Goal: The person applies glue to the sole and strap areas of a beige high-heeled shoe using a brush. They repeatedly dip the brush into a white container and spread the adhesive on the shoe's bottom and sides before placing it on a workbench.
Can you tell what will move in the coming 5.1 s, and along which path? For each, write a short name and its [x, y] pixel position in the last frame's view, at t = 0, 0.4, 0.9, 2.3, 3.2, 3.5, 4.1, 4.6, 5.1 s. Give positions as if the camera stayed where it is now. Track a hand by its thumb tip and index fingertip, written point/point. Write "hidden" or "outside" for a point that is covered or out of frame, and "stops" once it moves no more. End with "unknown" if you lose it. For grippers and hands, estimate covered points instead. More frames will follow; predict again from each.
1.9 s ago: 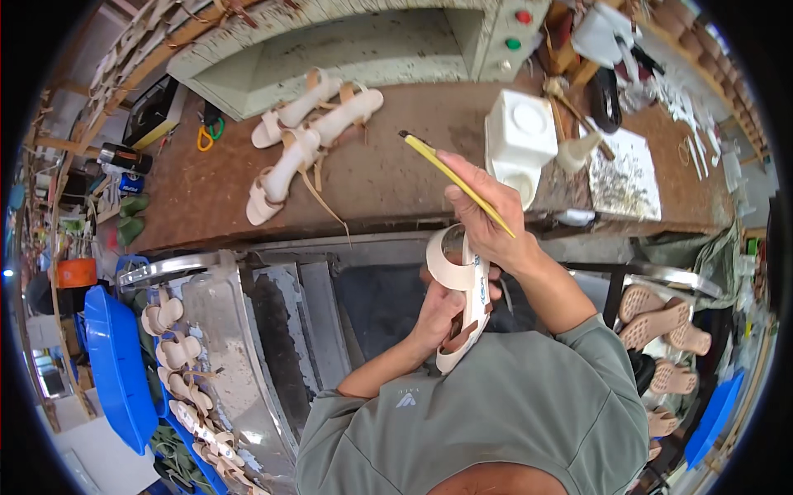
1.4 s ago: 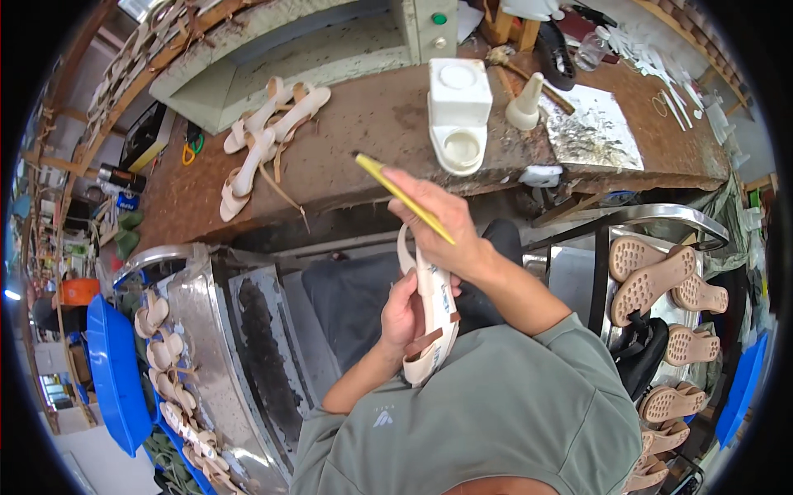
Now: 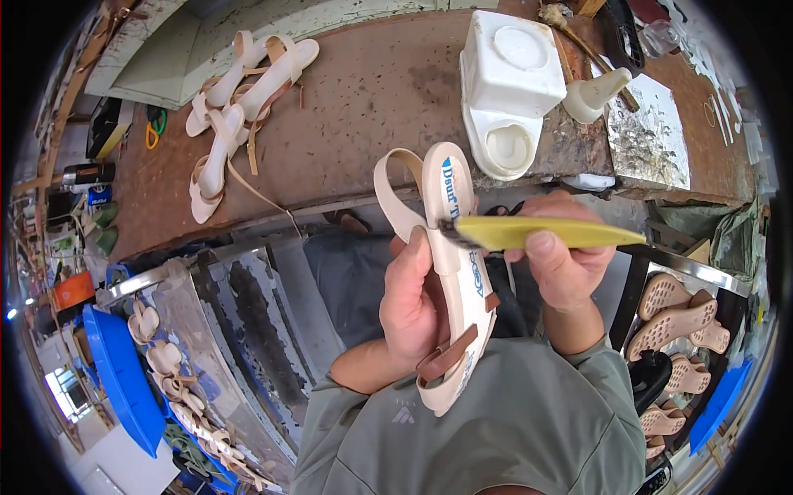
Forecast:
beige sandal with brown strap: [461, 275] [460, 323] [462, 359] [473, 385] [477, 405] [471, 398] [450, 398] [397, 378] [346, 281]
yellow glue brush: [543, 233] [543, 307] [567, 343] [553, 420] [578, 408] [581, 415] [544, 437] [570, 378] [536, 304]
left hand: [402, 227]/[459, 203] [399, 280]/[471, 254] [401, 331]/[477, 291] [424, 358]/[493, 324] [432, 399]/[483, 328] [415, 381]/[473, 326] [377, 389]/[443, 326] [311, 373]/[342, 287] [333, 382]/[351, 298]
right hand: [528, 239]/[524, 218] [529, 319]/[533, 294] [550, 354]/[553, 332] [537, 426]/[545, 411] [557, 418]/[563, 404] [552, 416]/[573, 407] [526, 447]/[528, 433] [554, 385]/[556, 369] [516, 313]/[499, 308]

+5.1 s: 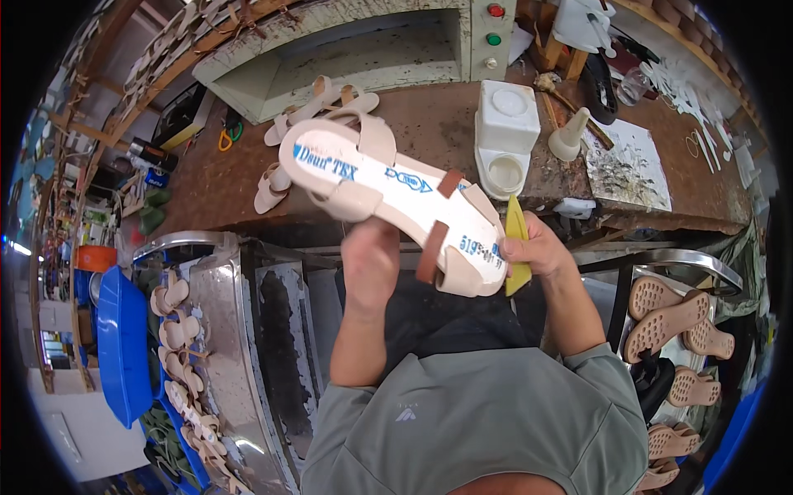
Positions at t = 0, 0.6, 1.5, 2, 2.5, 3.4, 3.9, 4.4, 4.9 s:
beige sandal with brown strap: [396, 198] [377, 273] [370, 246] [388, 184] [398, 194] [415, 239] [424, 247] [431, 250] [411, 251]
yellow glue brush: [517, 245] [544, 215] [567, 287] [526, 183] [536, 186] [512, 302] [529, 341] [543, 275] [553, 305]
left hand: [379, 246]/[399, 202] [447, 300]/[454, 287] [434, 274]/[440, 252] [388, 194]/[402, 184] [401, 221]/[409, 196] [416, 307]/[424, 312] [419, 308]/[450, 286] [445, 334]/[443, 336] [443, 347]/[438, 343]
right hand: [502, 244]/[493, 256] [553, 208]/[530, 203] [571, 304]/[565, 277] [517, 185]/[516, 180] [527, 184]/[525, 183] [500, 315]/[503, 294] [513, 353]/[522, 331] [528, 289]/[527, 266] [544, 322]/[538, 292]

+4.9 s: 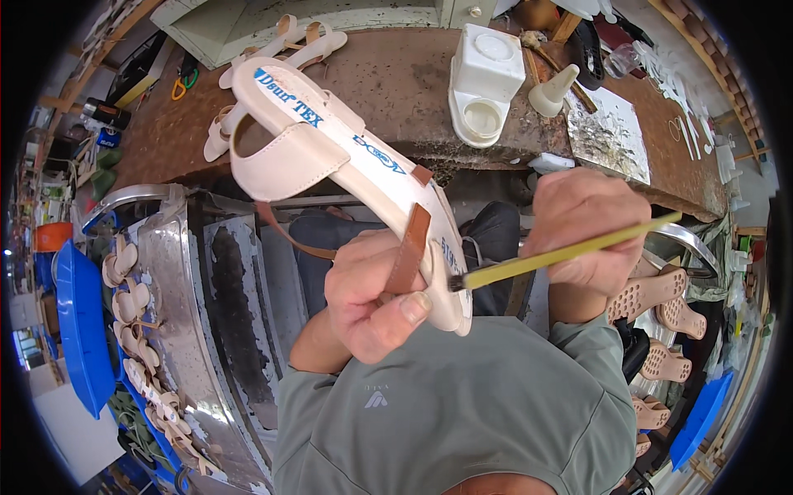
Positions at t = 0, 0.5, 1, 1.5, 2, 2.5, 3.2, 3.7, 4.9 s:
beige sandal with brown strap: [378, 179] [342, 178] [301, 193] [362, 255] [355, 207] [379, 194] [402, 183] [387, 206] [383, 244]
yellow glue brush: [564, 252] [546, 250] [529, 297] [488, 177] [471, 186] [513, 121] [520, 125] [522, 139] [524, 347]
left hand: [420, 303]/[411, 299] [360, 267]/[360, 171] [355, 261]/[326, 167] [269, 281]/[289, 291] [367, 278]/[344, 242] [386, 220]/[393, 198] [408, 210]/[419, 187] [401, 237]/[413, 212] [384, 285]/[373, 251]
right hand: [551, 273]/[545, 235] [531, 275]/[530, 241] [524, 357]/[526, 321] [478, 131]/[439, 134] [457, 137]/[446, 154] [505, 121]/[502, 117] [515, 125]/[511, 130] [511, 138]/[509, 140] [509, 351]/[515, 328]

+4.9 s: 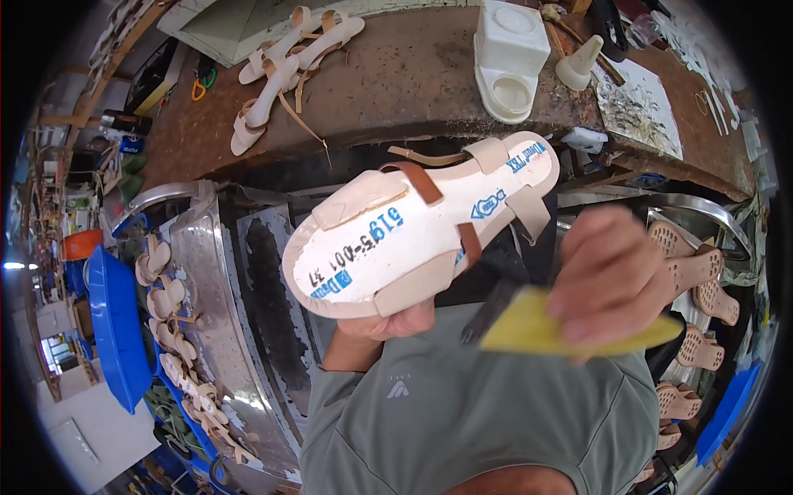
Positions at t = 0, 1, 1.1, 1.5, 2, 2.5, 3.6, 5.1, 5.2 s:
beige sandal with brown strap: [421, 223] [400, 206] [391, 207] [359, 216] [348, 205] [321, 200] [372, 128] [453, 132] [454, 138]
yellow glue brush: [570, 328] [552, 245] [556, 318] [463, 318] [538, 301] [506, 190] [556, 104] [536, 152] [541, 163]
left hand: [424, 266]/[411, 230] [420, 255]/[416, 221] [420, 244]/[421, 205] [410, 246]/[394, 208] [378, 238]/[366, 207] [290, 234]/[245, 205] [375, 159]/[395, 149] [463, 210]/[471, 223] [462, 222]/[472, 231]
right hand: [554, 333]/[562, 308] [539, 271]/[540, 246] [552, 339]/[554, 327] [474, 319]/[459, 325] [540, 343]/[531, 290] [480, 194]/[463, 201] [561, 93]/[545, 92] [532, 163]/[532, 143] [536, 177]/[537, 157]

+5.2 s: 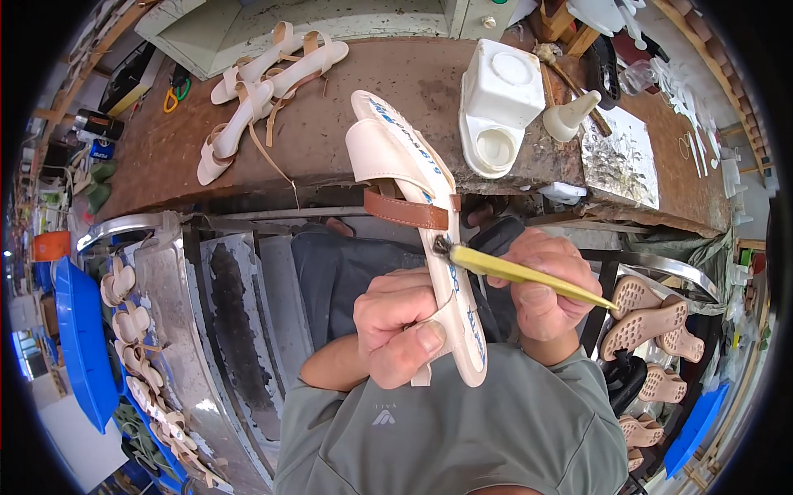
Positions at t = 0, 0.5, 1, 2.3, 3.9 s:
beige sandal with brown strap: [435, 235] [434, 258] [432, 259] [417, 267] [417, 281]
yellow glue brush: [523, 272] [541, 328] [539, 377] [553, 298] [555, 337]
left hand: [436, 336]/[444, 332] [433, 365]/[436, 355] [434, 368]/[430, 350] [435, 390]/[429, 382] [432, 395]/[411, 389]
right hand: [515, 284]/[519, 267] [524, 341]/[532, 319] [528, 382]/[531, 367] [540, 297]/[545, 279] [548, 354]/[544, 328]

